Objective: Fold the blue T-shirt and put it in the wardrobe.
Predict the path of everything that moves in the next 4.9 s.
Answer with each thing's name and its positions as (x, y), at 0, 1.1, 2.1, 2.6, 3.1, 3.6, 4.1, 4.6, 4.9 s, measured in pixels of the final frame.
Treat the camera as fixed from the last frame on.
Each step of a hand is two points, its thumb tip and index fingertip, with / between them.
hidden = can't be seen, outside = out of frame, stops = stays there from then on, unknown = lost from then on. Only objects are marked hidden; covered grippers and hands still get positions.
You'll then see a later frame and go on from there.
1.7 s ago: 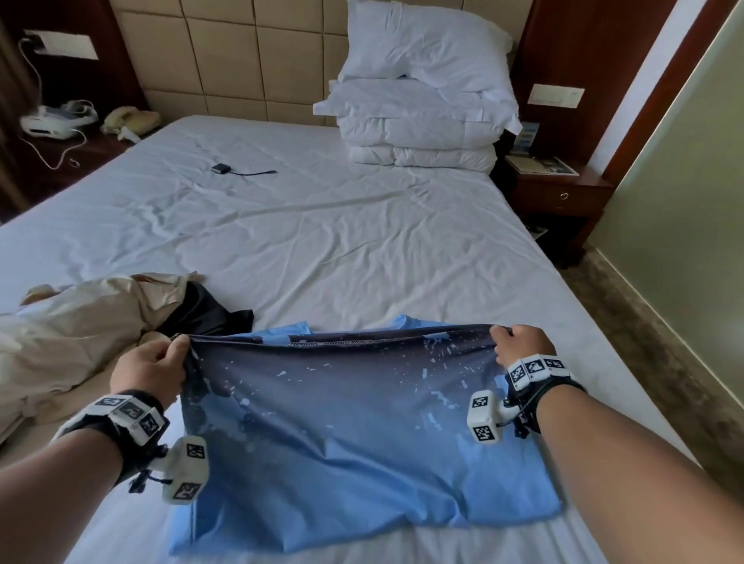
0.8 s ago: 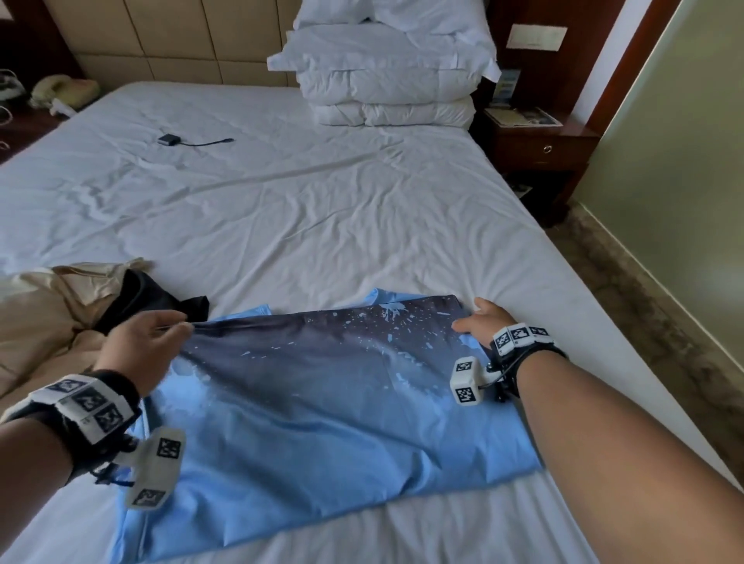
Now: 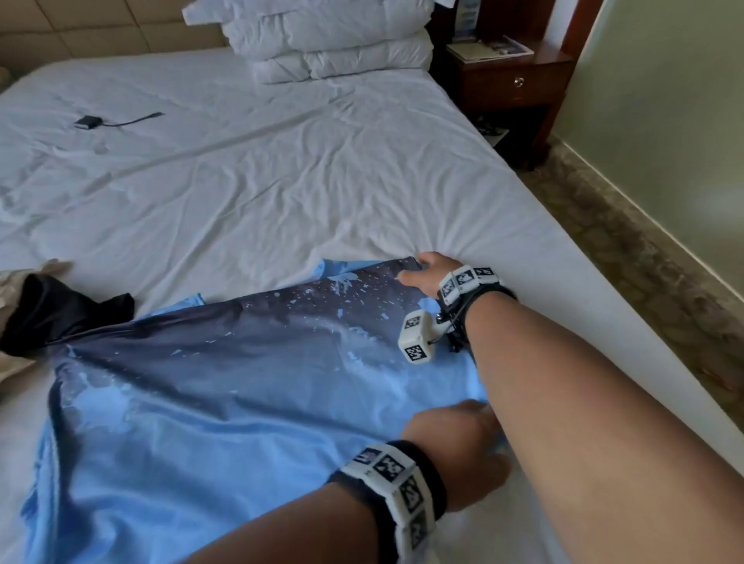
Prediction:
blue T-shirt: (256, 401) (230, 416) (110, 474) (157, 432) (152, 452) outside outside (109, 517) (147, 467)
left hand: (511, 449)/(506, 439) (399, 451)/(399, 437) outside (73, 548)/outside outside outside outside outside (17, 451)/(30, 456)
right hand: (397, 273)/(420, 258) (368, 241)/(379, 240) (39, 327)/(96, 308) (255, 396)/(293, 377) (285, 504)/(289, 471) outside (246, 514)/(218, 500) (239, 375)/(231, 401) (240, 368)/(250, 358)

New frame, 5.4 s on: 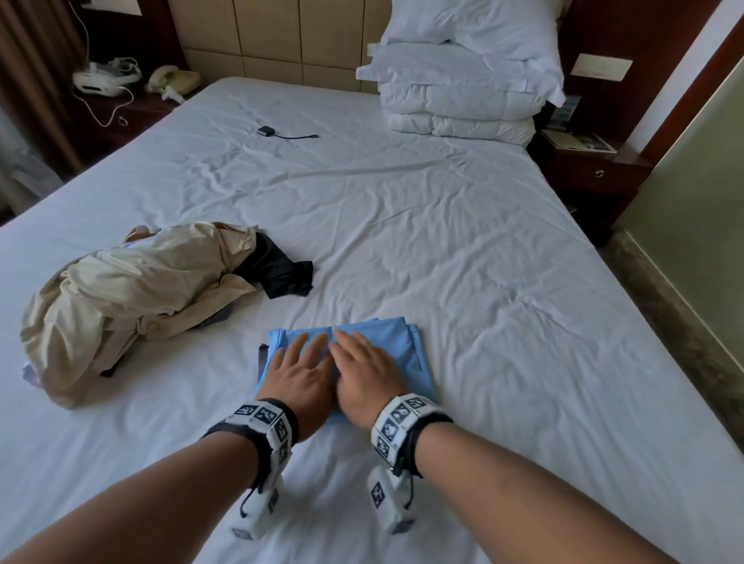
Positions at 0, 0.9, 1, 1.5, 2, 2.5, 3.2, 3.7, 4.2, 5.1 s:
blue T-shirt: (343, 363) (343, 376) (343, 375) (343, 375) (341, 378) (345, 374) (350, 358) (352, 358) (465, 188) hidden
left hand: (341, 385)/(337, 344) (314, 364)/(297, 337) (315, 365)/(297, 338) (295, 353)/(260, 334) (301, 370)/(274, 401) (304, 352)/(285, 383) (312, 334)/(304, 359) (311, 332)/(304, 346) (403, 133)/(388, 177) unknown
right hand: (340, 368)/(330, 342) (362, 366)/(371, 336) (370, 366)/(378, 335) (399, 377)/(433, 340) (393, 361)/(404, 374) (386, 345)/(398, 365) (401, 341)/(398, 341) (404, 342)/(403, 345) (546, 170)/(541, 192) unknown

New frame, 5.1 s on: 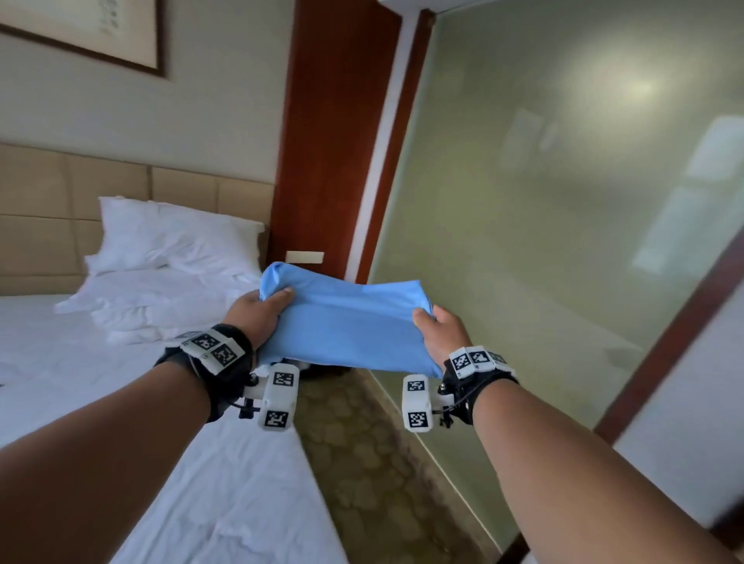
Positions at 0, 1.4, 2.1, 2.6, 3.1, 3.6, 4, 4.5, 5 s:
blue T-shirt: (346, 323) outside outside outside outside outside outside outside outside
left hand: (292, 289)/(290, 303) outside outside outside outside outside outside outside outside
right hand: (417, 313)/(412, 325) outside outside outside outside outside outside outside outside

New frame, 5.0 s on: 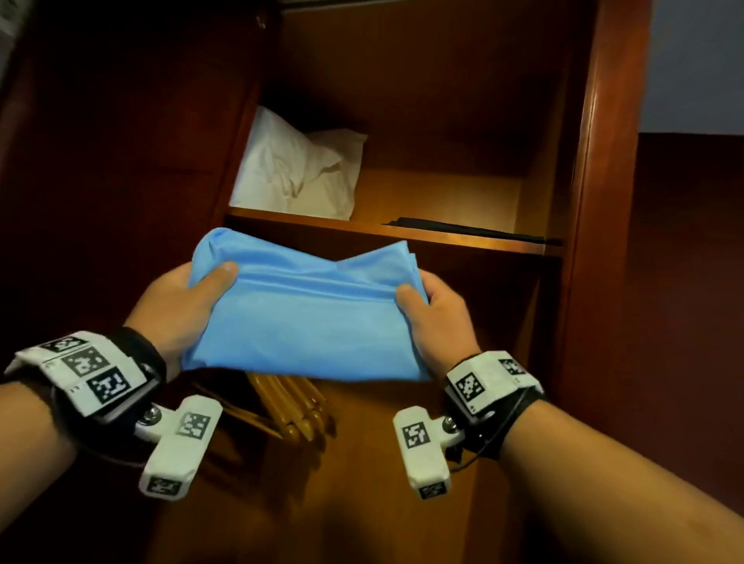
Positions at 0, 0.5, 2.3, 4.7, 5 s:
blue T-shirt: (308, 314) (372, 236) (395, 225) (433, 218) (425, 216)
left hand: (234, 266)/(241, 272) (314, 201)/(317, 208) (391, 225)/(402, 209) (411, 225)/(411, 224) (423, 198)/(421, 203)
right hand: (401, 292)/(392, 284) (438, 213)/(434, 212) (413, 249)/(427, 238) unknown

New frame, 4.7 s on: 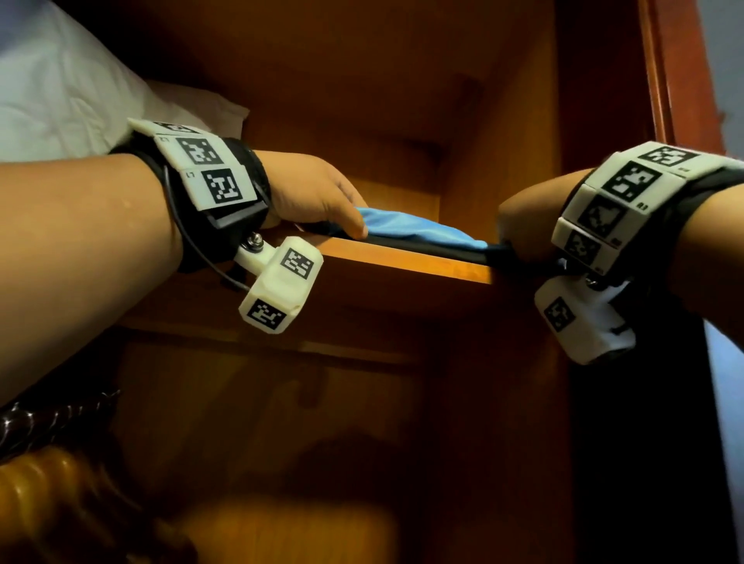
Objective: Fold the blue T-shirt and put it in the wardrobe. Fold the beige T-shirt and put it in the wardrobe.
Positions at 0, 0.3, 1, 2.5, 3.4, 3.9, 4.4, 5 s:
blue T-shirt: (413, 229) (402, 225) (406, 236) (408, 240) (436, 244) (436, 244) (436, 244) hidden
left hand: (361, 238)/(357, 236) (393, 193)/(374, 205) (389, 227)/(355, 254) (387, 247)/(383, 226) (383, 265)/(405, 247) (471, 369)/(481, 342) unknown

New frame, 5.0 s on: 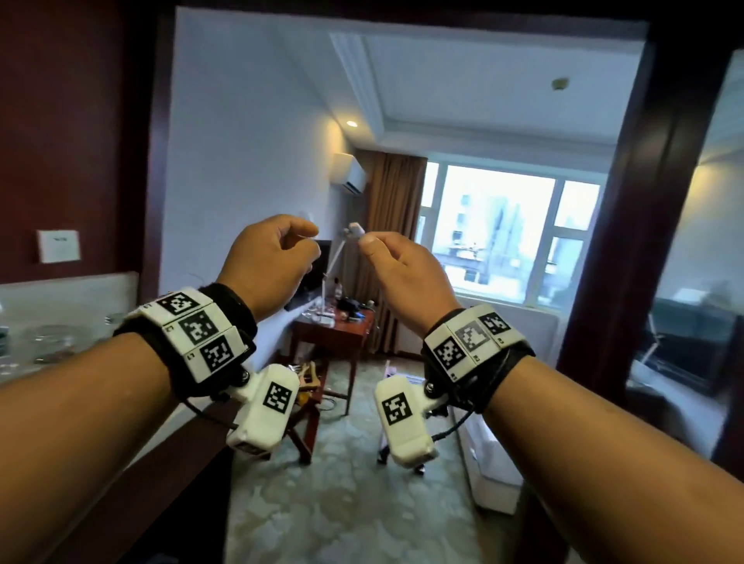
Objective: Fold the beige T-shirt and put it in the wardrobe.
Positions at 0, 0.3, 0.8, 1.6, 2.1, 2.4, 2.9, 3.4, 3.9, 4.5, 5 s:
left hand: (311, 244)/(320, 233) (364, 262)/(368, 254) (413, 295)/(418, 288) (452, 286)/(455, 282) (461, 291)/(463, 290) (475, 301)/(476, 299) (480, 305)/(481, 305) (494, 314)/(496, 315) (504, 324)/(505, 325) (508, 335)/(510, 336) (507, 349)/(509, 350)
right hand: (366, 233)/(357, 254) (407, 247)/(402, 254) (430, 293)/(429, 304) (466, 289)/(468, 297) (478, 293)/(478, 300) (495, 301)/(495, 307) (499, 308)/(499, 314) (507, 317)/(507, 323) (518, 327)/(519, 330) (523, 340)/(525, 342) (517, 351)/(519, 354)

